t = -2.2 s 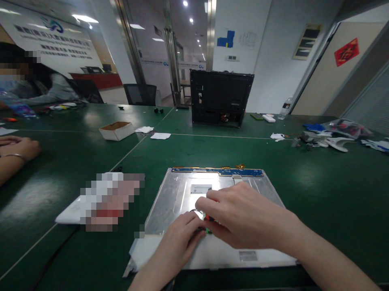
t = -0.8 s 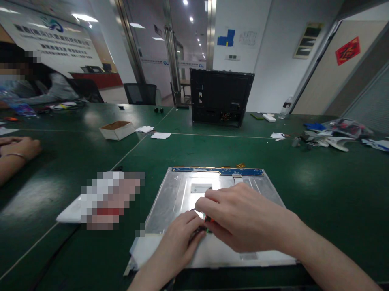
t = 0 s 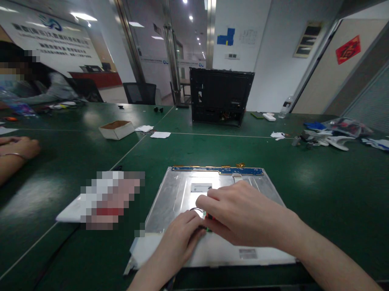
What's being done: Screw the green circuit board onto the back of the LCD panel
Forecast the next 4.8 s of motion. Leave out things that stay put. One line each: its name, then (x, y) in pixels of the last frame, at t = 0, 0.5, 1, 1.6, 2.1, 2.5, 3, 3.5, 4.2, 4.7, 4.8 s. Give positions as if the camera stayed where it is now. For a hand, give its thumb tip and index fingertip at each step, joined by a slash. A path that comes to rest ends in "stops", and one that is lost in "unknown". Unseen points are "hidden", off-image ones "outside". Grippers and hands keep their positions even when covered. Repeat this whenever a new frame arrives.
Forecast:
orange and black screwdriver: (208, 217) (210, 216) (213, 212) (212, 214) (210, 214) (213, 211) (227, 196) (250, 166) (253, 177) (255, 176) (256, 175)
small screw: hidden hidden hidden hidden hidden hidden (211, 188) (211, 188) (212, 186) (233, 192) (238, 198)
left hand: (200, 228)/(208, 229) (200, 229)/(208, 230) (201, 231)/(210, 228) (200, 231)/(212, 225) (199, 231)/(210, 230) (199, 231)/(210, 228) (198, 227)/(204, 230) (199, 190)/(201, 190) (210, 189)/(208, 189) (230, 191)/(231, 194) (237, 197)/(238, 199)
right hand: (207, 219)/(209, 215) (209, 218)/(209, 214) (210, 216)/(212, 211) (208, 218)/(210, 213) (206, 219)/(209, 213) (208, 217)/(212, 211) (220, 202)/(227, 197) (253, 168)/(253, 165) (258, 180)/(256, 174) (259, 180)/(257, 174) (260, 179)/(259, 173)

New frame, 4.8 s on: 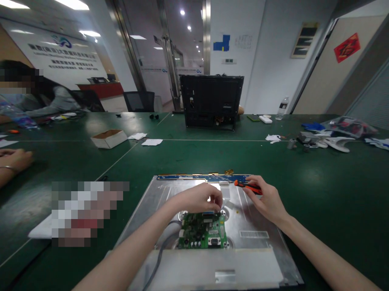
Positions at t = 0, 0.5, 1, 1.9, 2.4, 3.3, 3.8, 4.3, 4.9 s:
orange and black screwdriver: (242, 185) (246, 181) (245, 182) (244, 184) (246, 184) (229, 187) (226, 187) stops
left hand: (219, 210)/(220, 212) (223, 216)/(225, 216) (224, 214)/(225, 214) (223, 216)/(226, 215) stops
right hand: (245, 189)/(245, 182) (249, 185)/(250, 180) (249, 186)/(249, 181) (247, 189)/(248, 184) (248, 189)/(252, 180) (220, 192)/(225, 186) (218, 193)/(224, 187) (219, 196)/(224, 191) (219, 197)/(223, 191)

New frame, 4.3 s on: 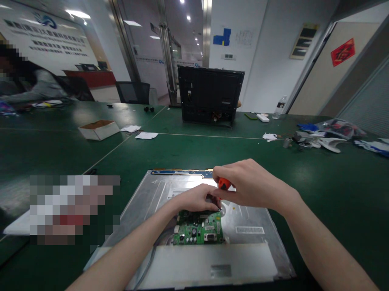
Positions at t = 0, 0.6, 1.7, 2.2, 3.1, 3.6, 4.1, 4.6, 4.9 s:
right hand: (216, 191)/(222, 187) (217, 193)/(221, 187) (218, 193)/(222, 186) (223, 194)/(220, 191) (221, 189)/(223, 190) (225, 192)/(224, 191) (227, 194)/(224, 193) (221, 191)/(223, 188) (229, 195)/(225, 193)

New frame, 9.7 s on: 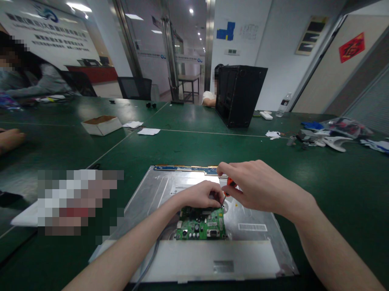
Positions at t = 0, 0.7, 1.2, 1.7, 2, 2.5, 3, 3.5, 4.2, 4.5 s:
right hand: (227, 186)/(226, 181) (226, 187)/(225, 183) (231, 190)/(226, 187) (226, 190)/(224, 185) (229, 189)/(225, 187) (230, 193)/(227, 190) (226, 187)/(226, 184) (226, 186)/(226, 182) (224, 187)/(225, 182) (229, 192)/(226, 189)

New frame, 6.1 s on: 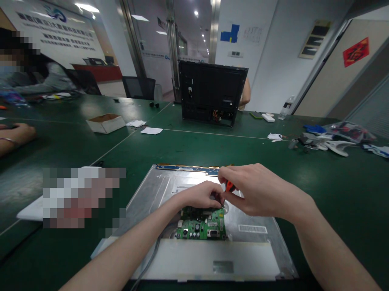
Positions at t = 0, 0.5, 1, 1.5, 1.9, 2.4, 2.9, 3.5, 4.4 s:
right hand: (226, 192)/(227, 190) (230, 185)/(231, 183) (228, 189)/(229, 186) (232, 196)/(228, 195) (223, 187)/(232, 187) (232, 194)/(228, 190) (224, 189)/(226, 182) (226, 188)/(224, 182) (230, 191)/(226, 188)

